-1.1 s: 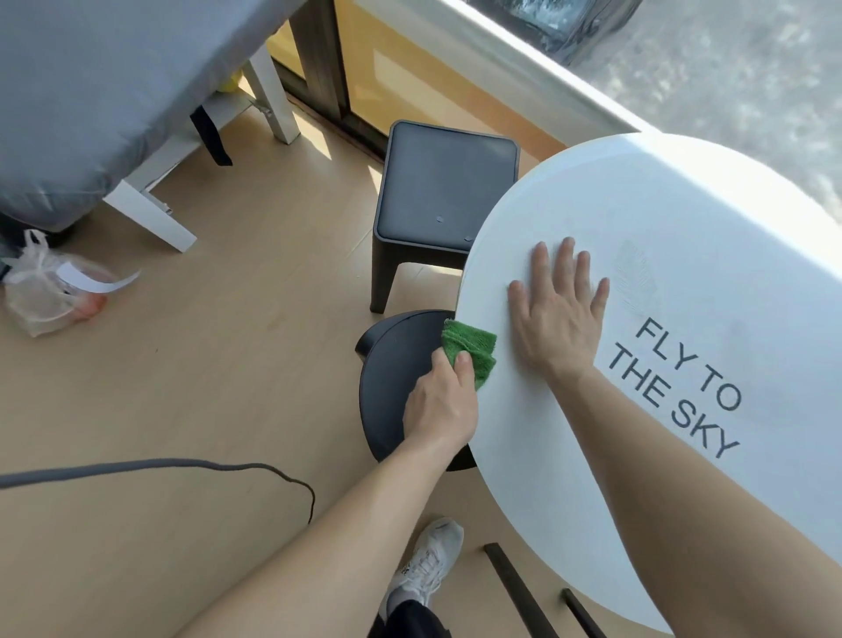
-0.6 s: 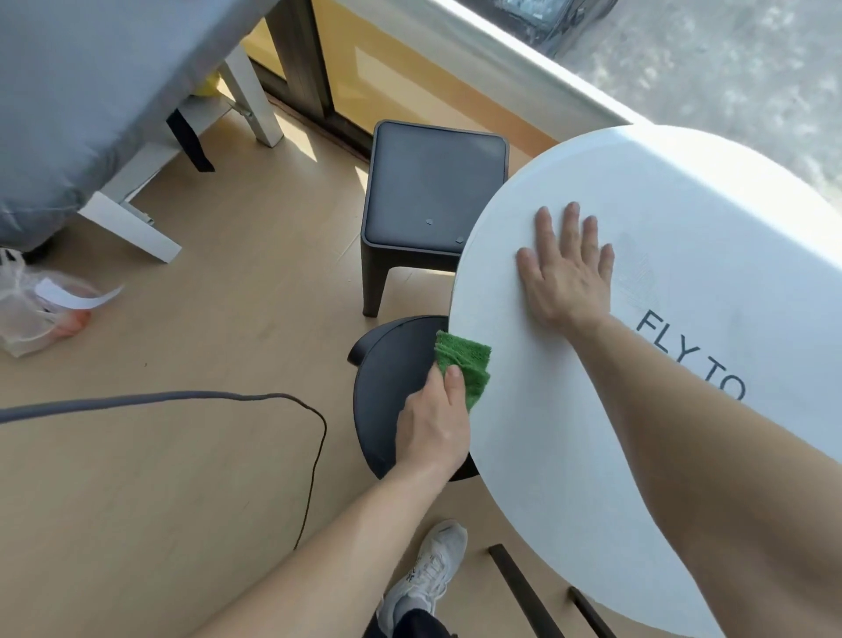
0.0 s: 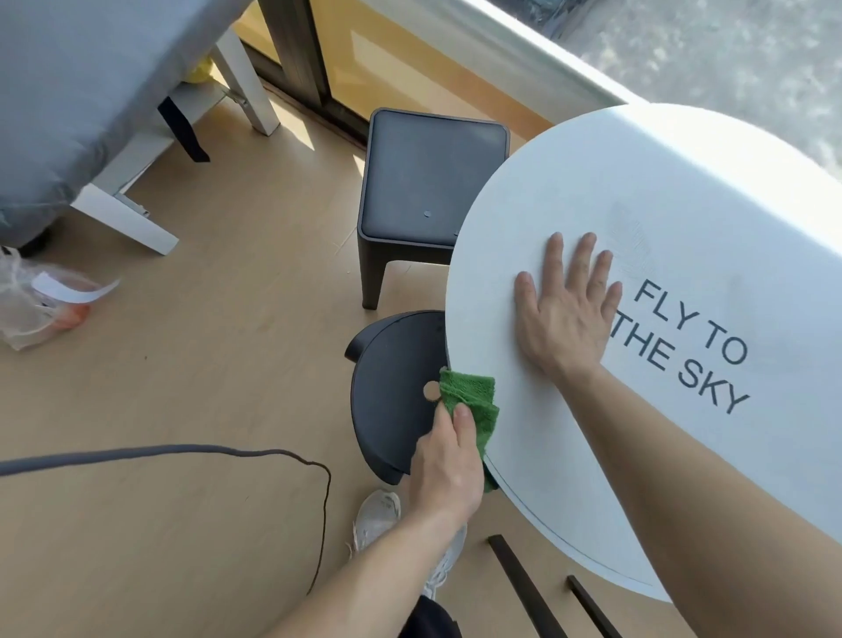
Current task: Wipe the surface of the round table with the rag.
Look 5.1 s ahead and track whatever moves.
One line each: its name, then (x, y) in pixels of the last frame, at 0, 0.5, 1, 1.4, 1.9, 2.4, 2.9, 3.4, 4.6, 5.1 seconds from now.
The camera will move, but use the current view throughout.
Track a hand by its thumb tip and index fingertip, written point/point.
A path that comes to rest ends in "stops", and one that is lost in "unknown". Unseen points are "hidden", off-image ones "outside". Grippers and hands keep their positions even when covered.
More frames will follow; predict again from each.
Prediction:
green rag: (471, 403) (481, 429) (505, 478) (510, 480) (543, 515) (555, 529) (589, 551) (574, 544) (468, 291) (459, 245)
left hand: (460, 401)/(469, 431) (472, 429)/(484, 437) (495, 464)/(501, 477) (502, 470)/(508, 481) (534, 513)/(524, 500) (539, 525)/(520, 509) (571, 548)/(551, 534) (550, 531)/(523, 519) (458, 291)/(450, 283) (445, 237)/(450, 257)
right hand: (527, 277)/(560, 239) (533, 288)/(568, 252) (590, 388)/(609, 345) (592, 408)/(608, 361) (597, 435)/(617, 378) (601, 437)/(615, 382) (603, 431)/(615, 377) (601, 429)/(613, 375) (568, 392)/(600, 356) (570, 394)/(598, 358)

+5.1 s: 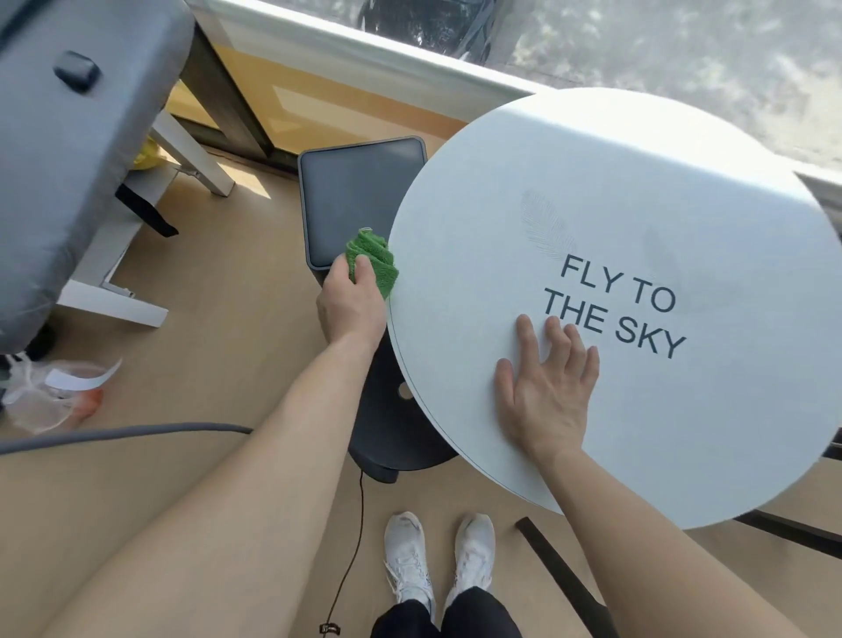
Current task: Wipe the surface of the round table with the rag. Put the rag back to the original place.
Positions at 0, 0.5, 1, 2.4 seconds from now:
green rag: (372, 259) (419, 258) (351, 190) outside
left hand: (357, 256)/(369, 271) (385, 171)/(433, 203) (243, 123)/(301, 147) outside
right hand: (509, 363)/(530, 326) (512, 261)/(484, 275) (387, 178)/(380, 173) outside

